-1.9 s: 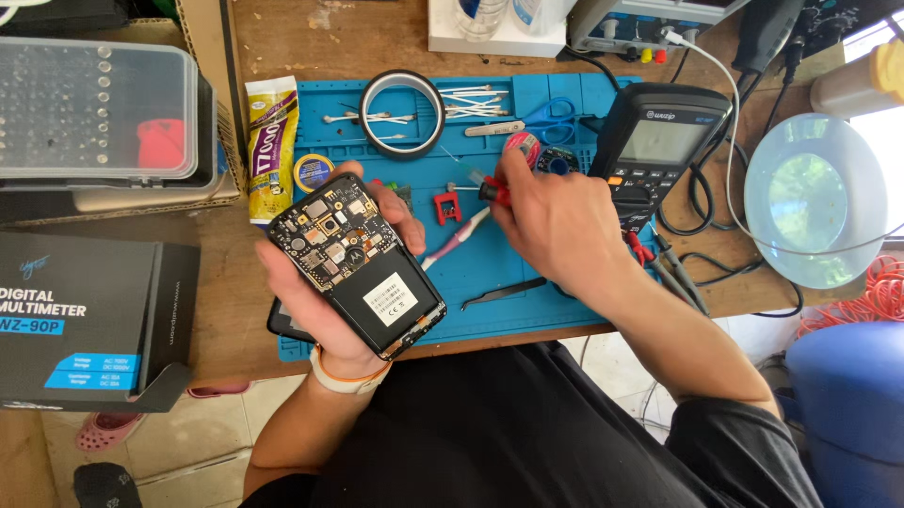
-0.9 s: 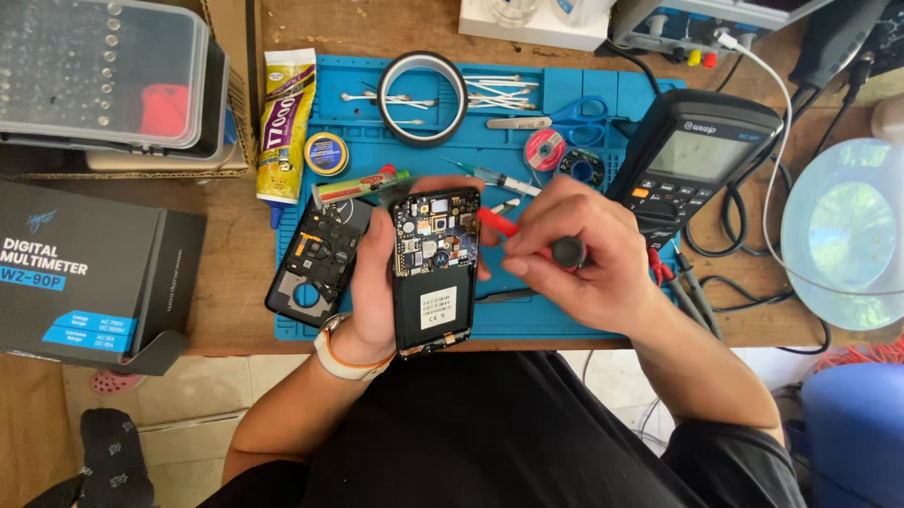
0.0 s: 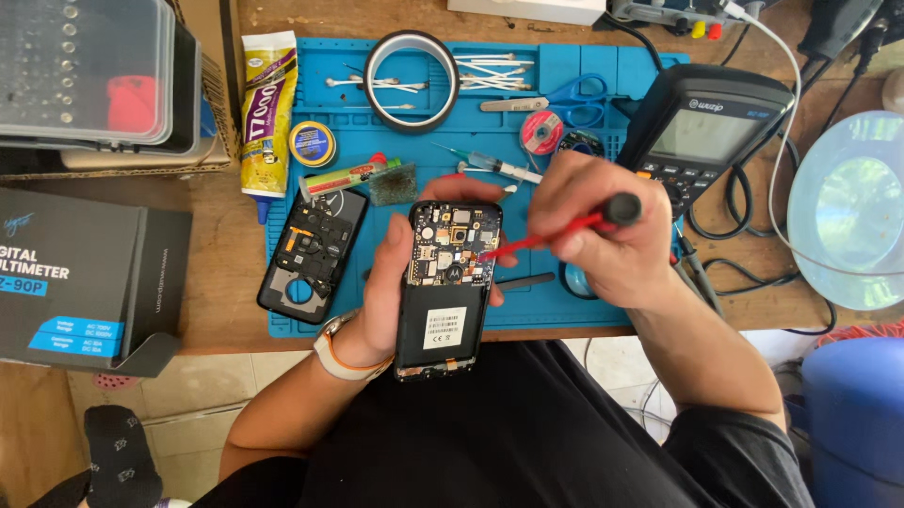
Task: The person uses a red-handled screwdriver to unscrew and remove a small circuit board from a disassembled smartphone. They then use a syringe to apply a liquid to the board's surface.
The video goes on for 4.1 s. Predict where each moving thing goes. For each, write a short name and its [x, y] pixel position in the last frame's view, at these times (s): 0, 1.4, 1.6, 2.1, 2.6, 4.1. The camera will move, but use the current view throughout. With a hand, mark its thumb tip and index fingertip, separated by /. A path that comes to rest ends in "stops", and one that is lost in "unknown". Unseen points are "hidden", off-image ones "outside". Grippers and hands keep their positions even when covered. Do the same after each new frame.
opened smartphone with exposed circuit board: [446, 289] [458, 303] [458, 303] [451, 308] [451, 316] [438, 250]
red and black screwdriver: [610, 214] [579, 209] [606, 206] [593, 223] [589, 243] [604, 210]
red plastic pry tool: [537, 238] [516, 231] [528, 225] [526, 239] [528, 254] [518, 210]
left hand: [404, 219]/[489, 197] [440, 223]/[503, 212] [440, 227]/[511, 213] [446, 218]/[515, 222] [463, 217]/[527, 238] [376, 187]/[458, 153]
right hand: [556, 245]/[543, 225] [520, 231]/[512, 211] [538, 221]/[535, 200] [530, 240]/[523, 226] [530, 264]/[510, 250] [529, 220]/[536, 196]

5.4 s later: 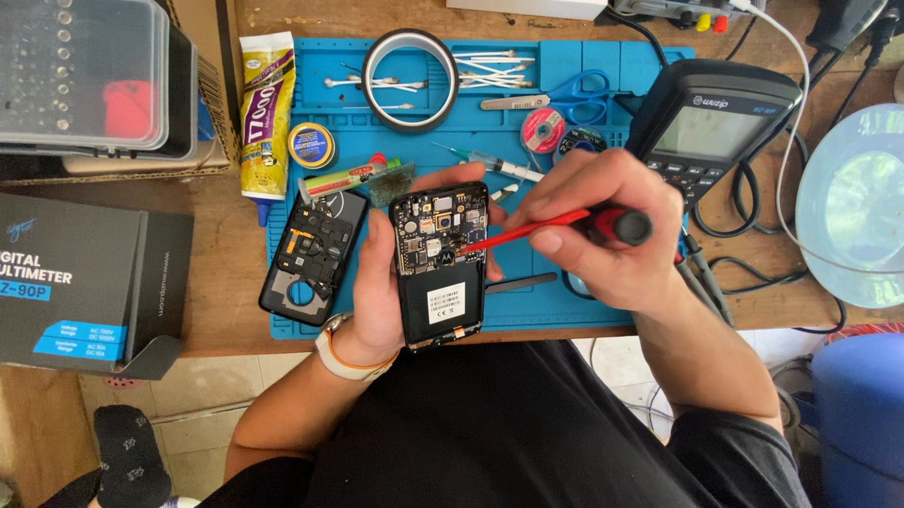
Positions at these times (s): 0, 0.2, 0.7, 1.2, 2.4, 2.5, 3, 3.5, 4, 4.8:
opened smartphone with exposed circuit board: [441, 265] [444, 267] [442, 270] [451, 269] [461, 294] stops
red and black screwdriver: [613, 226] [619, 218] [607, 227] [615, 231] [590, 243] [593, 264] [586, 245] [596, 308] [594, 339] [562, 254]
red plastic pry tool: [523, 231] [528, 220] [518, 243] [513, 237] [500, 254] [494, 264] [502, 254] [500, 284] [500, 293] [492, 270]
left hand: [374, 214]/[475, 173] [379, 213]/[478, 175] [380, 216]/[483, 180] [391, 206]/[477, 160] [408, 235]/[498, 206] [410, 224]/[501, 207] [436, 223]/[510, 217] [435, 222]/[516, 219] [422, 225]/[509, 208] [422, 223]/[504, 210]
right hand: [537, 235]/[543, 210] [542, 225]/[552, 199] [535, 246]/[537, 221] [529, 256]/[550, 228] [509, 264]/[534, 235] [502, 272]/[493, 266] [511, 264]/[531, 234] [513, 292]/[519, 275] [509, 301]/[525, 292] [496, 274]/[511, 250]

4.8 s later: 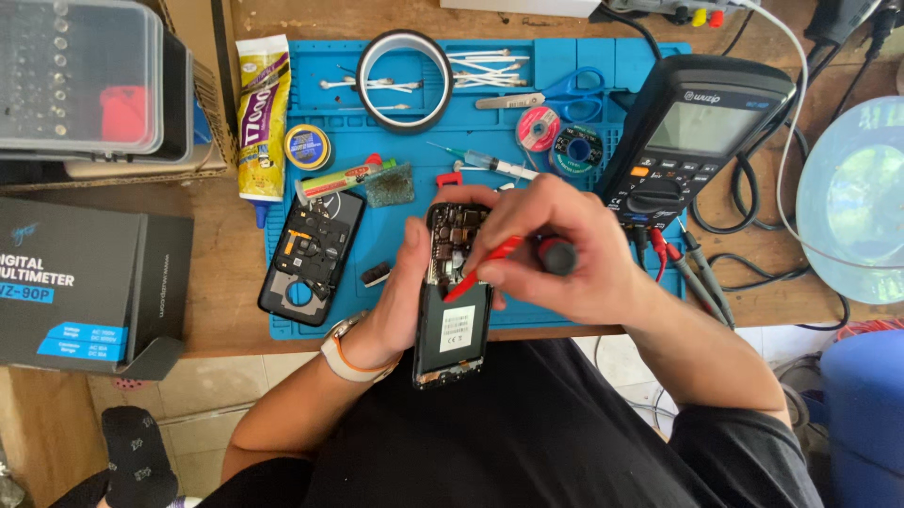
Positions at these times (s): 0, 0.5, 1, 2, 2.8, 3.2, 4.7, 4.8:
opened smartphone with exposed circuit board: [455, 295] [444, 290] [438, 286] [441, 292] [449, 286] [445, 285] [440, 287] [438, 287]
red and black screwdriver: [551, 251] [624, 259] [598, 320] [590, 236] [603, 279] [582, 301] [606, 310] [607, 311]
red plastic pry tool: [482, 268] [529, 259] [496, 281] [506, 251] [497, 276] [478, 297] [503, 294] [502, 297]
left hand: [413, 222]/[497, 208] [381, 216]/[491, 196] [363, 221]/[469, 185] [396, 222]/[487, 206] [390, 217]/[488, 197] [385, 217]/[482, 193] [374, 215]/[470, 197] [372, 217]/[468, 196]
right hand: [486, 272]/[500, 248] [531, 266]/[557, 237] [488, 287]/[514, 280] [507, 257]/[523, 223] [500, 294]/[524, 266] [488, 328]/[504, 293] [510, 308]/[527, 291] [509, 309]/[523, 295]

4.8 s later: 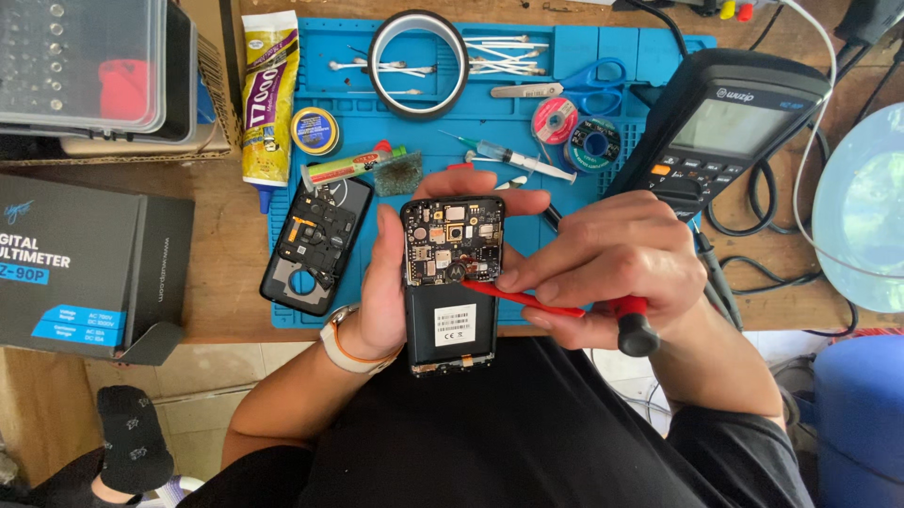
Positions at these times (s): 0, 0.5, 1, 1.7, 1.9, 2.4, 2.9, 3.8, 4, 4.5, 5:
opened smartphone with exposed circuit board: [452, 285] [448, 286] [431, 281] [431, 293] [430, 291] [423, 285] [413, 285] [409, 282] [412, 279] [420, 270] [418, 270]
red and black screwdriver: [631, 317] [639, 306] [664, 254] [633, 266] [629, 273] [655, 311] [528, 246] [604, 288] [680, 306] [594, 290] [591, 290]
red plastic pry tool: [523, 299] [535, 298] [567, 236] [556, 238] [552, 246] [558, 269] [526, 236] [483, 191] stops
left hand: [387, 210]/[487, 191] [381, 211]/[485, 191] [361, 198]/[464, 170] [363, 202]/[467, 182] [359, 202]/[466, 182] [344, 206]/[452, 185] [327, 213]/[431, 193] [329, 213]/[427, 187] [332, 212]/[429, 187] [347, 207]/[437, 181] [348, 209]/[435, 183]
right hand: [527, 311]/[542, 297] [538, 307]/[561, 284] [572, 242]/[603, 215] [550, 245]/[565, 225] [545, 254]/[560, 234] [577, 288]/[593, 264] [506, 237]/[506, 244] [556, 301]/[526, 252] [776, 369]/[645, 276] [634, 343]/[650, 295] [629, 336]/[642, 291]

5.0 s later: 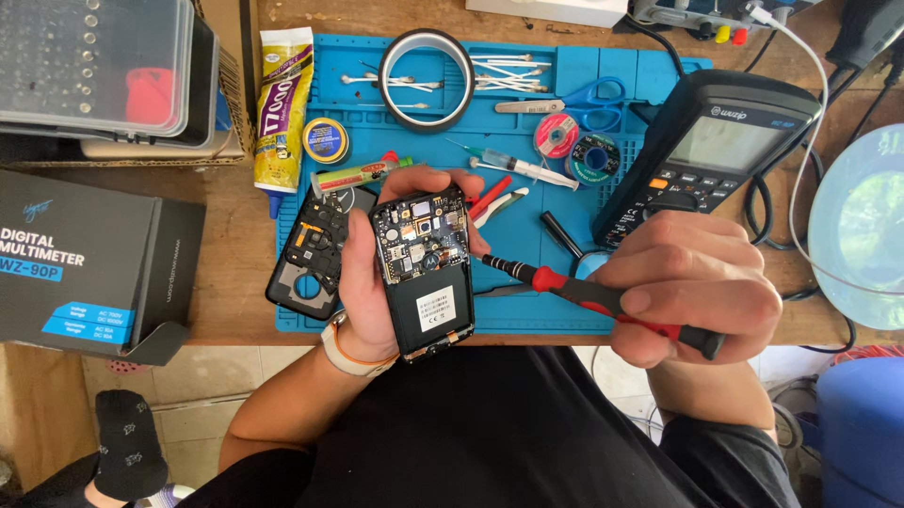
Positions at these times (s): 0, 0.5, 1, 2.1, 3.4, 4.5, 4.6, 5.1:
red and black screwdriver: [590, 295] [586, 293] [558, 264] [563, 251] [571, 247] [570, 242] [570, 239] [569, 249]
left hand: [358, 213]/[442, 190] [361, 212]/[444, 190] [372, 204]/[440, 176] [373, 199]/[439, 173] [365, 199]/[431, 173] stops
right hand: [628, 340]/[640, 297] [624, 338]/[634, 300] [587, 331]/[597, 256] [558, 281]/[587, 236] [568, 321]/[604, 222] [576, 264]/[608, 216] [568, 291]/[599, 210] [576, 258]/[609, 228]

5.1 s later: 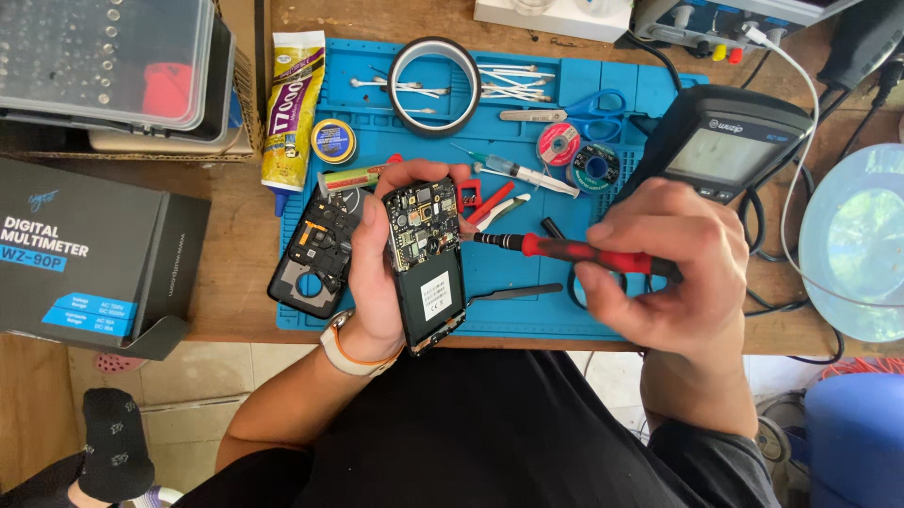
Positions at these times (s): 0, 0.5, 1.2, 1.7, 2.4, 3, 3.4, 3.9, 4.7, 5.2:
opened smartphone with exposed circuit board: [427, 262] [426, 262] [426, 262] [427, 264] [427, 264] [453, 298] [436, 292] [448, 323] [428, 299] [419, 302]
red and black screwdriver: [573, 251] [575, 247] [572, 250] [577, 252] [602, 249] [579, 219] [507, 252] [542, 264] [476, 263] [462, 274]
left hand: [376, 199]/[438, 176] [373, 198]/[439, 174] [373, 198]/[436, 174] [375, 201]/[441, 176] [372, 200]/[441, 175] [427, 229]/[444, 202] [407, 227]/[430, 220] [454, 304]/[473, 255] [403, 280]/[420, 266] [381, 280]/[402, 271]
right hand: [580, 261]/[613, 232] [584, 304]/[602, 221] [569, 261]/[597, 234] [585, 256]/[613, 237] [626, 255]/[661, 233] [646, 223]/[629, 204] [515, 301]/[526, 224] [482, 314]/[520, 239] [543, 269]/[561, 248] [526, 304]/[552, 285]

